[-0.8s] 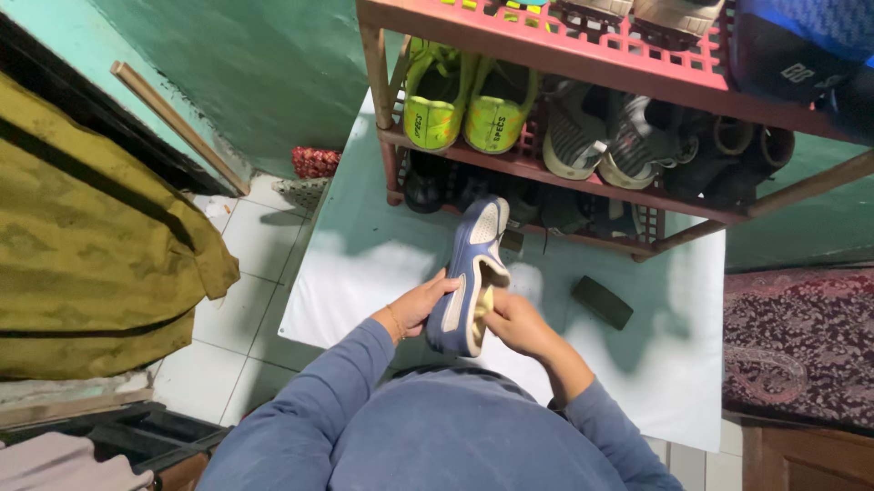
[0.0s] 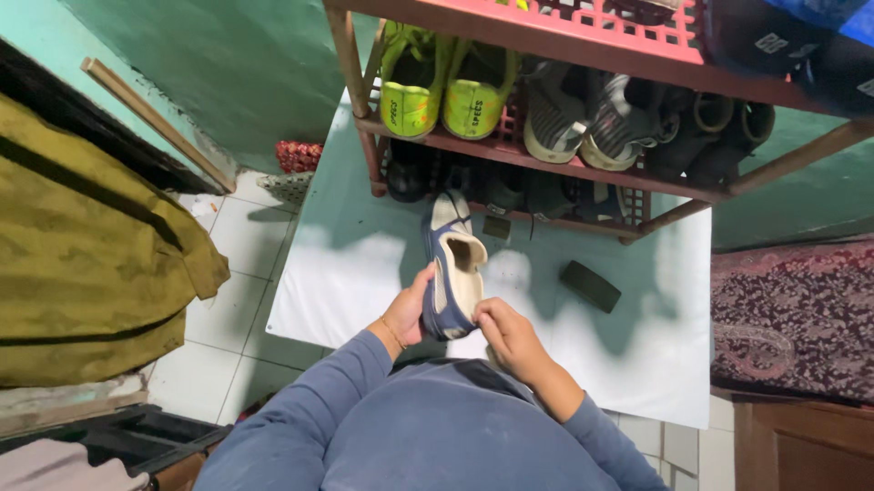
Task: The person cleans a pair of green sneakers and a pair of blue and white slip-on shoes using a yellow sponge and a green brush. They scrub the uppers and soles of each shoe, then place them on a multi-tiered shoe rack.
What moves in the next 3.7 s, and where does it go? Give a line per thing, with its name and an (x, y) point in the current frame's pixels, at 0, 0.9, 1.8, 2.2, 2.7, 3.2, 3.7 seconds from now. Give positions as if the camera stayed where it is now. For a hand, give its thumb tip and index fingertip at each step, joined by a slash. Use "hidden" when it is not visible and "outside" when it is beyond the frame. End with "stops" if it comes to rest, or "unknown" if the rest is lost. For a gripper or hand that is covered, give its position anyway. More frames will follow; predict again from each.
blue and white slip-on shoe: (452, 266) (519, 270) (648, 279) (649, 237) (639, 217) stops
left hand: (428, 262)/(458, 268) (505, 284)/(515, 270) (570, 248)/(569, 238) (560, 225)/(555, 227) (557, 227)/(553, 229) (545, 234)/(554, 212) (541, 216)/(549, 201)
right hand: (482, 320)/(480, 319) (512, 350)/(533, 308) (648, 310)/(657, 300) (626, 256)/(655, 243) (611, 223)/(625, 209) (614, 235)/(654, 211) (588, 228)/(587, 214)

